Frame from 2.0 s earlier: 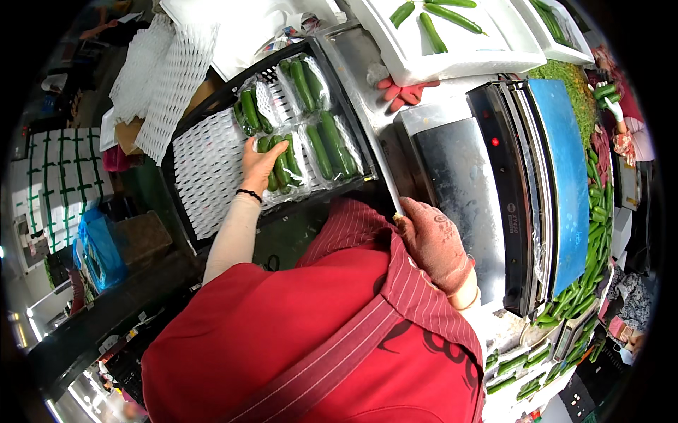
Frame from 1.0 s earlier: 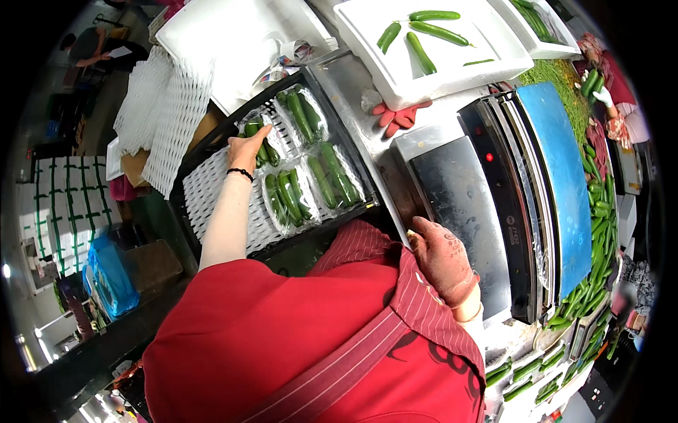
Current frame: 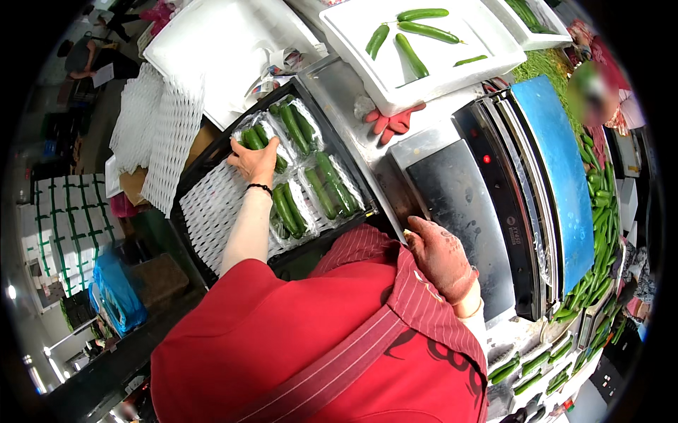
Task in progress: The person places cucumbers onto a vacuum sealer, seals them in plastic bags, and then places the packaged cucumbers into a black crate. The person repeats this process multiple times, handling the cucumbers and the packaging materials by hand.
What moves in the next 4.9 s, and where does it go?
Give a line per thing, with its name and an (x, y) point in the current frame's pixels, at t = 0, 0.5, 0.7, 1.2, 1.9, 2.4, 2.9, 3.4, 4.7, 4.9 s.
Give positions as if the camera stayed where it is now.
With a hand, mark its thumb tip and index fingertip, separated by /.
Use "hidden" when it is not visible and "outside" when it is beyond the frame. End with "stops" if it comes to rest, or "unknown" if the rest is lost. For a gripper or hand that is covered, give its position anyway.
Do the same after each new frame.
three-cucumber pack on white foam net: (504, 370) (504, 370) (504, 370) (504, 370) (504, 370) (504, 348) (511, 349) (576, 254) (571, 206) (571, 206)
left hand: (274, 140)/(231, 141) (284, 137)/(246, 130) (287, 132)/(247, 134) (275, 87)/(254, 84) (537, 338)/(548, 331) (525, 322)/(528, 319) (533, 327)/(534, 327) (579, 209)/(583, 202) (567, 156)/(567, 144) (507, 134)/(525, 135)
right hand: (413, 234)/(414, 222) (416, 233)/(419, 222) (419, 242)/(426, 234) (478, 377)/(481, 373) (489, 373)/(484, 372) (486, 367)/(491, 363) (491, 368)/(500, 367) (570, 286)/(569, 279) (594, 238)/(589, 231) (554, 291)/(569, 281)

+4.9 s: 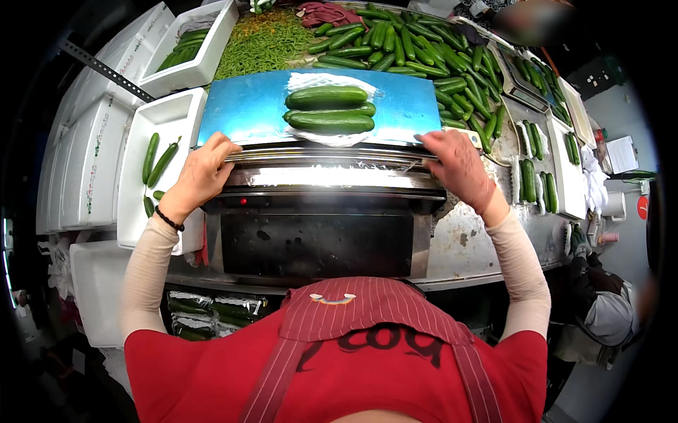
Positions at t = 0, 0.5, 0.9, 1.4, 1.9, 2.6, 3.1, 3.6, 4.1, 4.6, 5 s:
clear plastic wrap film: (328, 165) (344, 159) (344, 107) (347, 169) (333, 196) (347, 102) (343, 91) (339, 90) (352, 145) (334, 97) (331, 116)
left hand: (231, 167)/(235, 150) (254, 155)/(258, 158) (248, 89)/(252, 86) (236, 193)/(234, 190) (239, 222)/(232, 220) (256, 97)/(249, 88) (305, 59)/(309, 37) (278, 70)/(279, 43) (258, 122)/(268, 96) (295, 65)/(294, 63) (278, 90)/(286, 91)
right hand: (425, 158)/(419, 134) (436, 165)/(433, 164) (433, 98)/(443, 83) (432, 162)/(426, 159) (399, 218)/(407, 174) (452, 102)/(443, 93) (388, 87)/(400, 68) (395, 90)/(396, 91) (443, 166)/(448, 158) (379, 76)/(384, 80) (383, 100)/(376, 97)

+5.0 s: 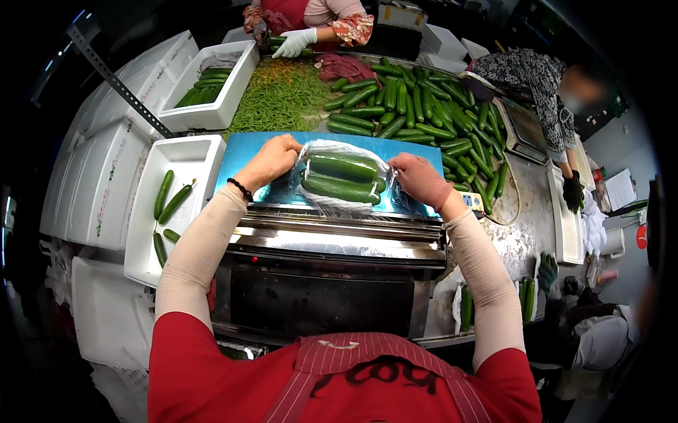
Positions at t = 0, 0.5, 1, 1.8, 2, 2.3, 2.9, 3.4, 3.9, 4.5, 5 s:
three-cucumber pack on white foam net: (342, 178) (337, 181) (347, 177) (333, 330) (323, 343) (328, 370) (221, 405) (196, 394) (199, 385) (204, 388) (195, 379)
clear plastic wrap film: (342, 180) (341, 197) (348, 223) (343, 226) stops
left hand: (294, 151)/(302, 153) (304, 136)/(308, 156) (301, 134)/(312, 132) (282, 317)/(289, 309) (272, 340)/(289, 323) (344, 373)/(320, 329) (207, 403)/(198, 386) (185, 387)/(177, 392) (188, 380)/(184, 384) (195, 390)/(202, 393) (196, 392)/(198, 395)
right hand: (394, 169)/(387, 165) (393, 194)/(381, 175) (406, 158)/(390, 166) (368, 286)/(362, 292) (352, 288)/(345, 292) (323, 310)/(322, 314) (346, 321)/(340, 308) (312, 355)/(308, 341) (303, 353)/(302, 339) (351, 326)/(349, 311) (502, 263)/(505, 264)

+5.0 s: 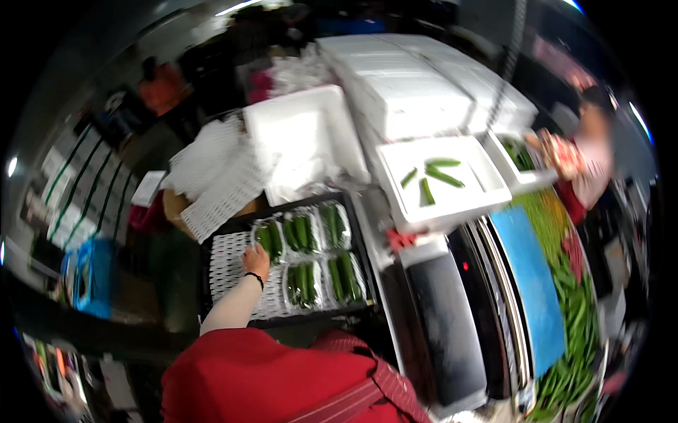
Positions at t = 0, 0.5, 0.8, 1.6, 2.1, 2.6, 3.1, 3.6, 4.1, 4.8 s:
three-cucumber pack on white foam net: outside outside outside outside (530, 400) (525, 281) (523, 278) (531, 286) stops
clear plastic wrap film: (488, 312) (488, 312) (488, 312) (488, 312) (488, 312) (488, 312) (488, 312) (488, 312) (491, 307) (522, 285)
left hand: (257, 246)/(251, 248) (365, 208)/(363, 191) (521, 364)/(529, 354) outside/(481, 419) (557, 389)/(550, 366) (540, 256)/(517, 248) (542, 261)/(533, 262) (537, 255)/(534, 246) (486, 260)/(494, 262) (538, 248)/(535, 246)
right hand: outside outside outside outside outside (546, 302)/(542, 300) (535, 275)/(541, 281) (555, 290)/(565, 291) (517, 357)/(522, 344) (556, 298)/(555, 300)

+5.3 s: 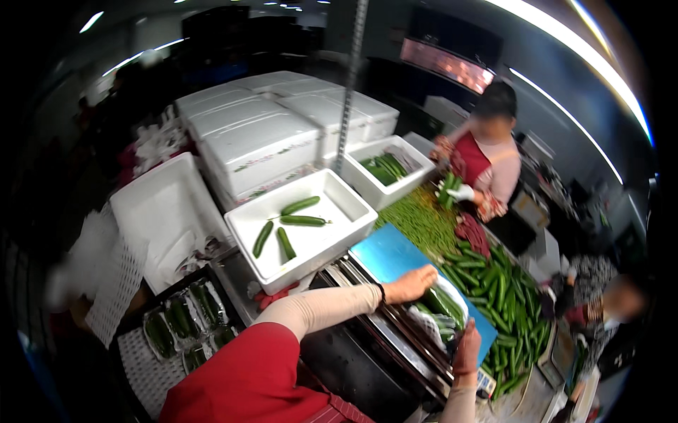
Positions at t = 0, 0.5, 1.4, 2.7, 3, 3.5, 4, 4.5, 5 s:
three-cucumber pack on white foam net: (441, 307) (427, 345) (306, 416) (129, 360) hidden hidden hidden hidden hidden
left hand: (437, 277)/(435, 274) (424, 306)/(425, 304) (294, 401)/(299, 389) (129, 349)/(109, 345) (132, 347)/(114, 339) (146, 339)/(132, 331) (372, 364)/(379, 357) (437, 418)/(437, 419) (439, 418)/(447, 418)
right hand: (473, 321)/(457, 331) (461, 358)/(456, 357) (344, 384)/(338, 389) (237, 381)/(240, 373) (234, 384)/(243, 380) outside outside outside outside

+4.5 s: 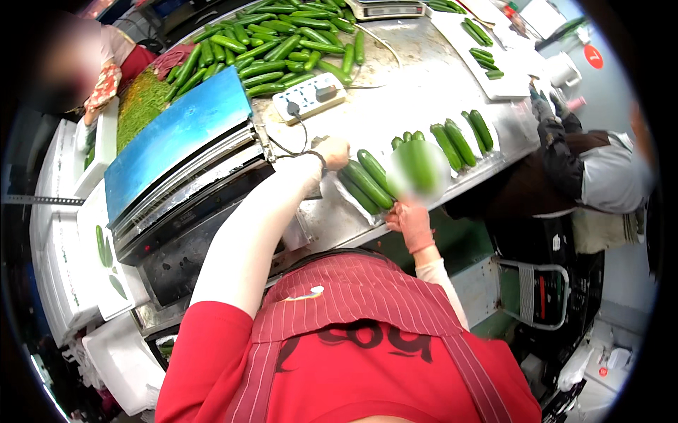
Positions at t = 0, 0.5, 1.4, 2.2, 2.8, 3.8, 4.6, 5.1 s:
three-cucumber pack on white foam net: (368, 182) (364, 180) (176, 134) (167, 141) stops
clear plastic wrap film: hidden hidden (181, 192) (181, 192) (181, 192) (181, 192) (154, 181) (179, 144)
left hand: (342, 156)/(348, 155) (343, 153)/(352, 143) (149, 160)/(152, 148) (146, 153)/(148, 152) (146, 136)/(144, 125) (135, 151)/(135, 138) (117, 205)/(119, 204) (149, 139)/(154, 137)
right hand: (401, 204)/(397, 206) (397, 199)/(396, 197) (212, 104)/(212, 103) (187, 114)/(193, 101) (155, 139)/(155, 131) (163, 110)/(167, 101) (201, 139)/(197, 138) (184, 101)/(200, 104)

